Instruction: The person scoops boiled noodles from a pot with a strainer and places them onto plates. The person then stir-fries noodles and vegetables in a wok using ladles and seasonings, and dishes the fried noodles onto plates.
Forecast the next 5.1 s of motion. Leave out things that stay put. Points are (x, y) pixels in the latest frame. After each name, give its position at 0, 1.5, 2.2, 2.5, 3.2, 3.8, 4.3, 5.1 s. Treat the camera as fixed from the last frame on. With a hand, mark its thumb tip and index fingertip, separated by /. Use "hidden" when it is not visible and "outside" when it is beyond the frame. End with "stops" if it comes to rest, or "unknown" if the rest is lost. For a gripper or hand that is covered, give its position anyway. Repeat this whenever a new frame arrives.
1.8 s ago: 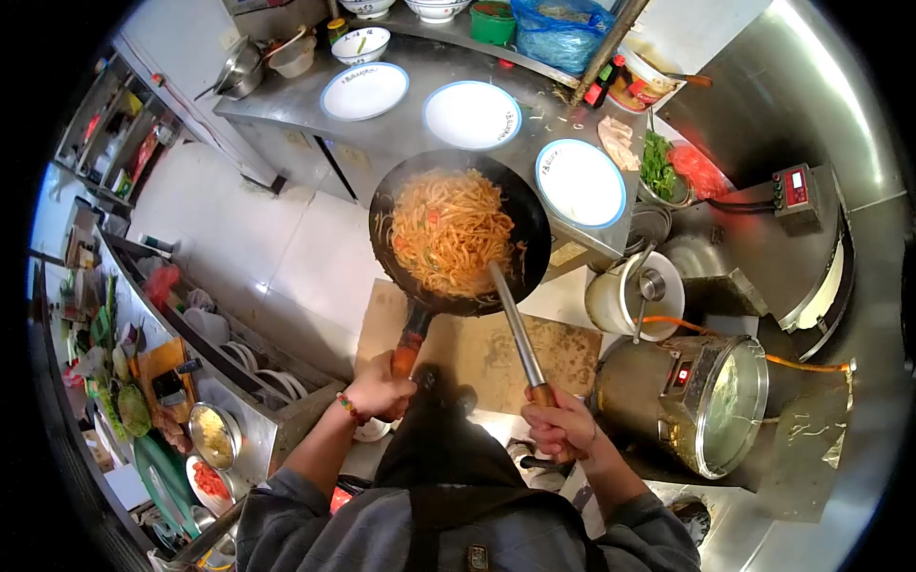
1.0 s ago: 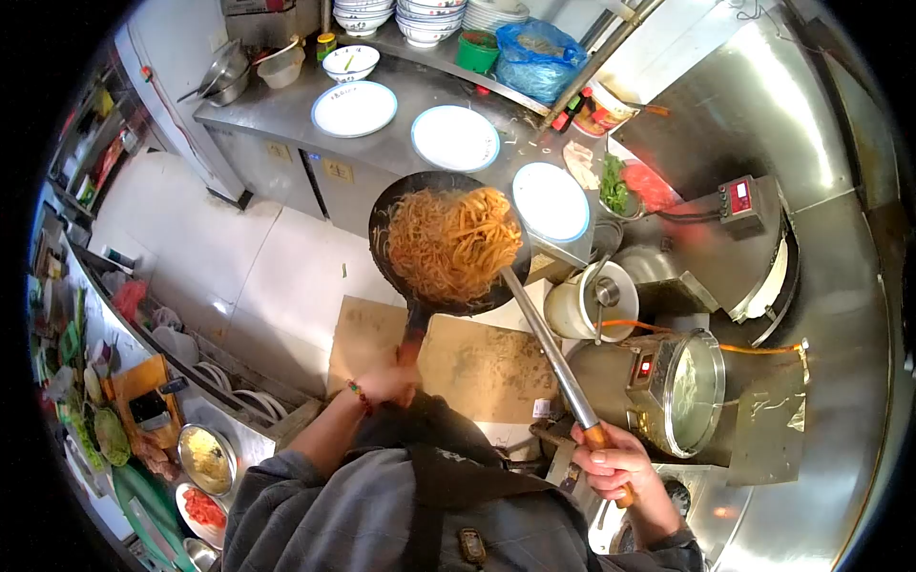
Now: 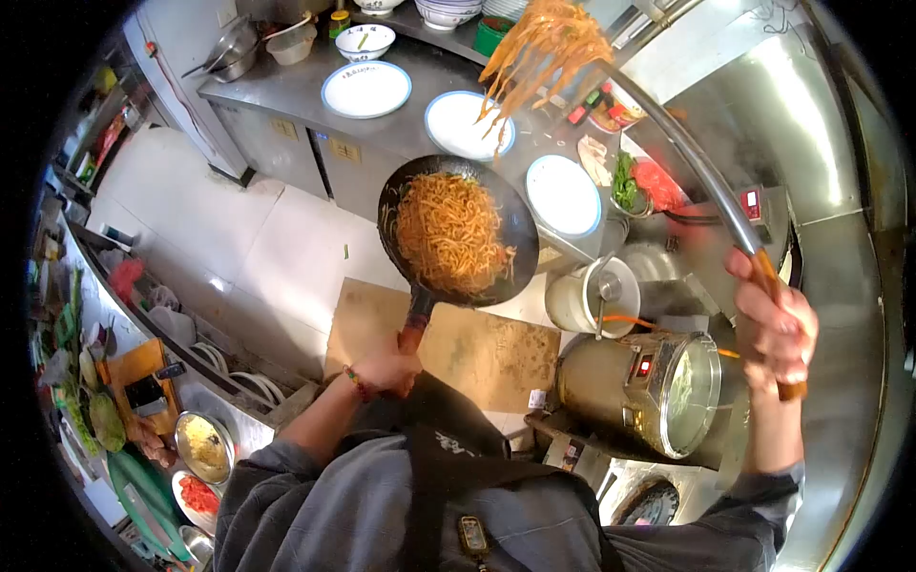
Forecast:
black wok: (458, 232) (469, 221) (476, 236) (482, 239) (487, 246) (486, 239) (483, 232) (474, 231)
long steel ladle with wooden handle: (697, 160) (498, 303) (573, 335) (618, 349) (742, 321) (757, 251) (608, 250) (508, 321)
stir-fried noodles: (452, 233) (454, 218) (486, 233) (507, 237) (488, 250) (486, 244) (483, 233) (459, 221)
left hand: (418, 367)/(413, 358) (426, 364)/(413, 351) (443, 374)/(436, 362) (450, 372)/(444, 368) (457, 371)/(449, 370) (456, 371)/(448, 370) (452, 371)/(442, 361) (433, 368)/(427, 354)
right hand: (783, 285)/(744, 260) (520, 380)/(515, 369) (613, 449)/(601, 432) (674, 472)/(654, 455) (794, 490)/(772, 463) (797, 360)/(779, 341) (615, 318)/(619, 311) (541, 410)/(535, 401)

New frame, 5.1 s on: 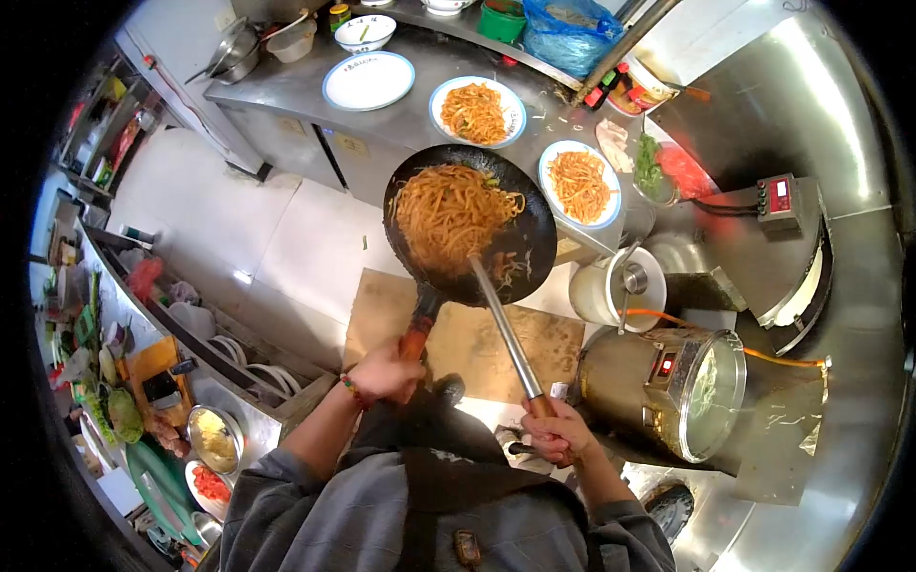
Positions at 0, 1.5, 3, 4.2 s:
black wok: (469, 226) (457, 229) (456, 214) (468, 234)
long steel ladle with wooden handle: (504, 323) (700, 131) (553, 249) (689, 306)
stir-fried noodles: (452, 216) (447, 228) (448, 209) (466, 238)
right hand: (535, 421)/(530, 410) (841, 332)/(794, 301) (568, 355)/(572, 338) (749, 511)/(725, 483)

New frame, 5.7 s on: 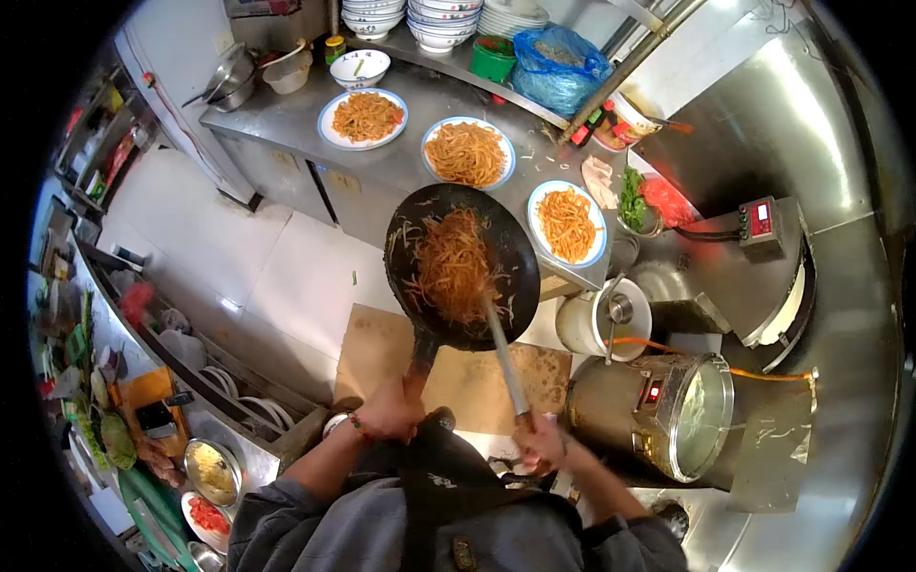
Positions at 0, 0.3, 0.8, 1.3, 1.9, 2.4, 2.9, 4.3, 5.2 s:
black wok: (462, 267) (468, 273) (472, 285) (474, 294) (474, 289) (470, 275) (465, 274) (391, 264) (367, 248)
long steel ladle with wooden handle: (504, 357) (498, 358) (571, 396) (667, 418) (775, 326) (610, 283) (553, 306) (488, 304) (361, 82)
stir-fried noodles: (454, 265) (444, 266) (481, 279) (481, 310) (463, 282) (461, 275) (457, 273) (371, 205) (338, 53)
left hand: (424, 414)/(416, 404) (429, 415)/(421, 401) (442, 419)/(434, 415) (447, 416)/(442, 415) (443, 417)/(438, 417) (432, 415)/(426, 402) (426, 415)/(420, 398) (370, 402)/(367, 385) (354, 395)/(350, 385)
right hand: (521, 432)/(521, 420) (539, 447)/(529, 437) (624, 512)/(608, 497) (714, 563)/(694, 544) (804, 468)/(787, 449) (610, 339)/(613, 336) (580, 401)/(584, 380) (608, 431)/(579, 413) (407, 106)/(399, 110)

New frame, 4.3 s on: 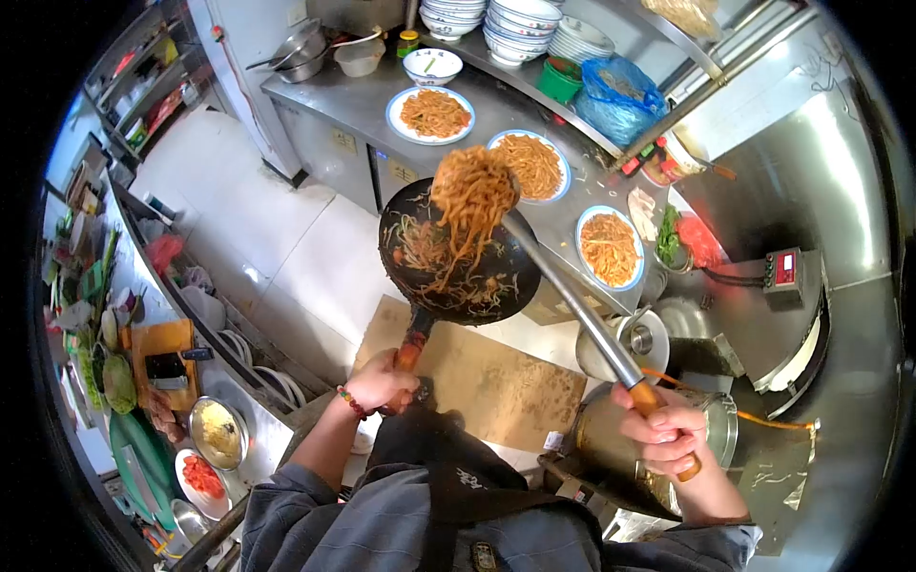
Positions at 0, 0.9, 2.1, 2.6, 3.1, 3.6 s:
black wok: (459, 255) (438, 235) (463, 239) (459, 245) (451, 240) (462, 242)
long steel ladle with wooden handle: (572, 297) (466, 79) (474, 311) (519, 281) (476, 130) (517, 247)
stir-fried noodles: (471, 193) (431, 47) (432, 110) stops
left hand: (417, 383)/(414, 367) (402, 374)/(397, 365) (415, 374)/(410, 361) (409, 377)/(407, 361) (409, 365)/(405, 361) (406, 361)/(410, 352)
right hand: (661, 418)/(637, 402) (508, 111)/(500, 113) (498, 404)/(496, 394) (577, 398)/(566, 384) (489, 200)/(490, 195) (518, 341)/(521, 331)

